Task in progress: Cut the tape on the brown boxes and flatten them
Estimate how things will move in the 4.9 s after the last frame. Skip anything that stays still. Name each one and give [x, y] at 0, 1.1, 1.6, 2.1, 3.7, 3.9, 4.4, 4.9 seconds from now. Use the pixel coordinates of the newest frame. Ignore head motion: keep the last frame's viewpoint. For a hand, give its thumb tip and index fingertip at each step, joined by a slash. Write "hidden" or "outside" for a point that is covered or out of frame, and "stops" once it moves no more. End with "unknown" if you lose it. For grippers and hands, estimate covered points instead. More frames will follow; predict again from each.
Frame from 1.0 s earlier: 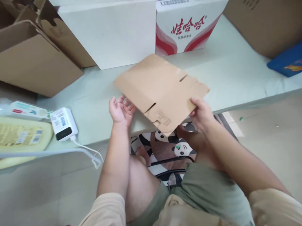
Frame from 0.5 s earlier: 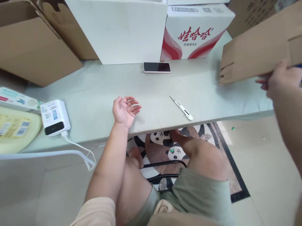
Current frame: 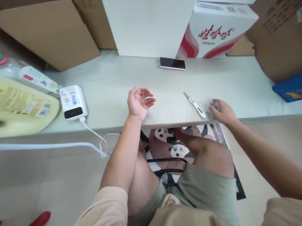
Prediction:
white utility knife: [195, 105] [67, 29] [147, 82] [199, 97] [210, 73] [207, 80] [203, 89] [203, 88]
taped brown cardboard box: [54, 35] [58, 30] [129, 65] [167, 83] [163, 84] [160, 91] [159, 93] [158, 94]
left hand: [135, 83]/[146, 91] [96, 91]/[105, 92] [80, 100]/[85, 100] [130, 89]/[130, 75] [144, 89]/[131, 86] [142, 88]/[131, 83] [137, 90]/[139, 80] [135, 90]/[139, 82]
right hand: [204, 108]/[206, 102] [58, 32]/[67, 32] [142, 75]/[135, 76] [184, 97]/[189, 75] [191, 79]/[193, 62] [189, 87]/[190, 75] [190, 91]/[187, 83] [190, 91]/[185, 87]

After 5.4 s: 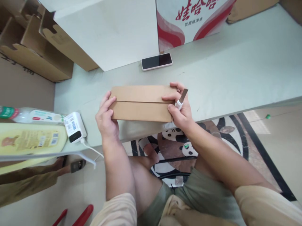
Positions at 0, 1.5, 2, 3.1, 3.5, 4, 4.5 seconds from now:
white utility knife: [179, 105] [169, 100] [172, 101] [173, 105] [174, 104] [182, 100] hidden
taped brown cardboard box: [143, 104] [141, 90] [144, 86] [129, 81] [132, 81] [142, 83] [149, 83]
left hand: [112, 111]/[113, 100] [121, 107]/[128, 106] [115, 110]/[128, 104] [122, 115]/[106, 95] [121, 116]/[107, 96] [128, 122]/[114, 98] [133, 126]/[116, 97]
right hand: [168, 105]/[162, 100] [162, 99]/[164, 75] [163, 95]/[159, 92] [169, 92]/[162, 96] [170, 91]/[164, 95] [176, 91]/[172, 88] unknown

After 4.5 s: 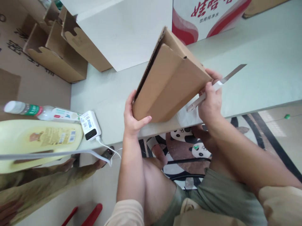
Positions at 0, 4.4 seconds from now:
taped brown cardboard box: [168, 78] [154, 96]
left hand: [151, 122]/[134, 93] [123, 109]/[128, 105]

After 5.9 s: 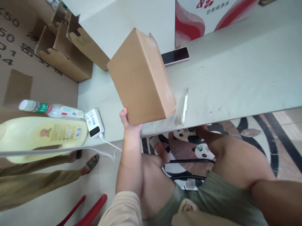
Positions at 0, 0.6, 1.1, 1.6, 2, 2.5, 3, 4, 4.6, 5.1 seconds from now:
white utility knife: [185, 107] [185, 107] [185, 107] [185, 107] [188, 101] [234, 79] [206, 81] [198, 91] [246, 98] [238, 111]
taped brown cardboard box: [142, 78] [137, 79] [164, 87] [157, 105] [157, 104] [169, 106] [173, 108] [172, 111] [171, 108] [170, 108]
left hand: [123, 106]/[134, 100] [122, 108]/[133, 102] [151, 108]/[157, 111] [144, 122]/[151, 109] [144, 121]/[152, 108] [158, 125]/[165, 111] [161, 127]/[169, 113] [159, 128]/[167, 115] stops

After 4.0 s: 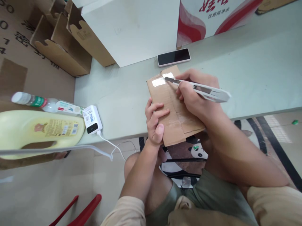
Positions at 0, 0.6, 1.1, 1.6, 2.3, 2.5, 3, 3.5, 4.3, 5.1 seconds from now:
white utility knife: [201, 89] [247, 95] [240, 107] [243, 111] [214, 82] [192, 91] [188, 96] [188, 96] hidden hidden
taped brown cardboard box: [174, 108] [173, 106] [172, 106] [172, 106] [171, 105] [170, 106] [169, 106] [159, 99] [165, 92] [161, 94]
left hand: [161, 124]/[169, 112] [159, 124]/[166, 112] [159, 124]/[167, 112] [160, 124]/[167, 111] [153, 122]/[162, 111] [151, 118]/[158, 110] [149, 118]/[154, 110] [137, 109]/[139, 104] [137, 101]/[145, 102] [139, 104]/[134, 104]
right hand: [178, 82]/[174, 86] [208, 91]/[201, 102] [190, 103]/[197, 119] [202, 111]/[215, 128] [194, 76]/[192, 77] [190, 93]/[188, 80] [183, 90]/[177, 93] [180, 108]/[165, 85] [177, 99]/[174, 75] [188, 91]/[186, 83]

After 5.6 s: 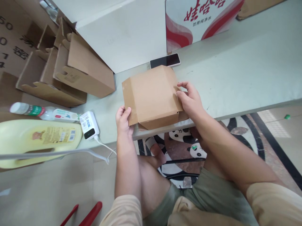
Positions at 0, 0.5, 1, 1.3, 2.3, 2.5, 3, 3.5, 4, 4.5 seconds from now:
left hand: [131, 107]/[127, 109] [131, 107]/[127, 109] [132, 108]/[127, 110] [132, 108]/[127, 111] [130, 109]/[126, 112] [130, 109]/[126, 112] [131, 109]/[127, 112] [131, 109]/[127, 112] [130, 109]/[131, 107] [124, 108]/[124, 108]
right hand: [178, 94]/[176, 88] [177, 94]/[176, 90] [176, 94]/[175, 92] [176, 95]/[175, 92] [173, 96]/[172, 94] [172, 96]/[173, 94] [173, 96]/[173, 94] [173, 96]/[172, 94] [172, 97]/[172, 94] [174, 91]/[171, 85]

